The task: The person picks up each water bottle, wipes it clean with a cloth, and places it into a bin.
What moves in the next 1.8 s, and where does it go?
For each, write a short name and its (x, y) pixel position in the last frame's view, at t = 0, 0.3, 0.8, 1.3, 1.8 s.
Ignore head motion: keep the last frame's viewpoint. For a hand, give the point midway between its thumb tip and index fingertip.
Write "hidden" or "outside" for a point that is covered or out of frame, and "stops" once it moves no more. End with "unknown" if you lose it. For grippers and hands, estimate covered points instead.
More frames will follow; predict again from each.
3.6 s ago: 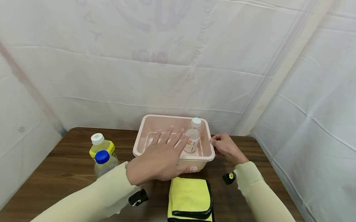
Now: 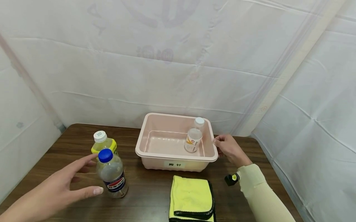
left hand: (91, 170) (96, 171) (102, 170) stops

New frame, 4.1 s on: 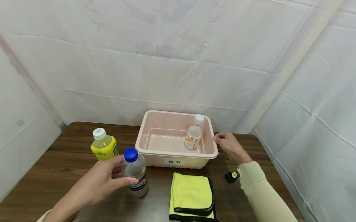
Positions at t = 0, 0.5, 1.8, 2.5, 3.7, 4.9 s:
Pepsi bottle with blue cap: (136, 173) (143, 174) (160, 179) stops
left hand: (131, 173) (139, 172) (158, 176) stops
right hand: (208, 139) (208, 140) (208, 139) (208, 139) (210, 143) (195, 168)

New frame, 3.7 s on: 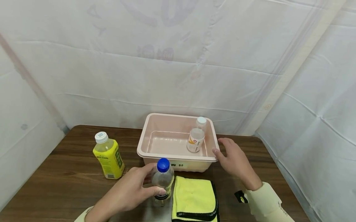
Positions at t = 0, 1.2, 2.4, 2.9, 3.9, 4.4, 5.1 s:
yellow cloth with black trim: (195, 199) (195, 199) (189, 193) (191, 197) (175, 185) (177, 193) (174, 194)
right hand: (212, 145) (198, 171) (176, 204) (178, 203) (172, 169) (173, 178) (172, 182)

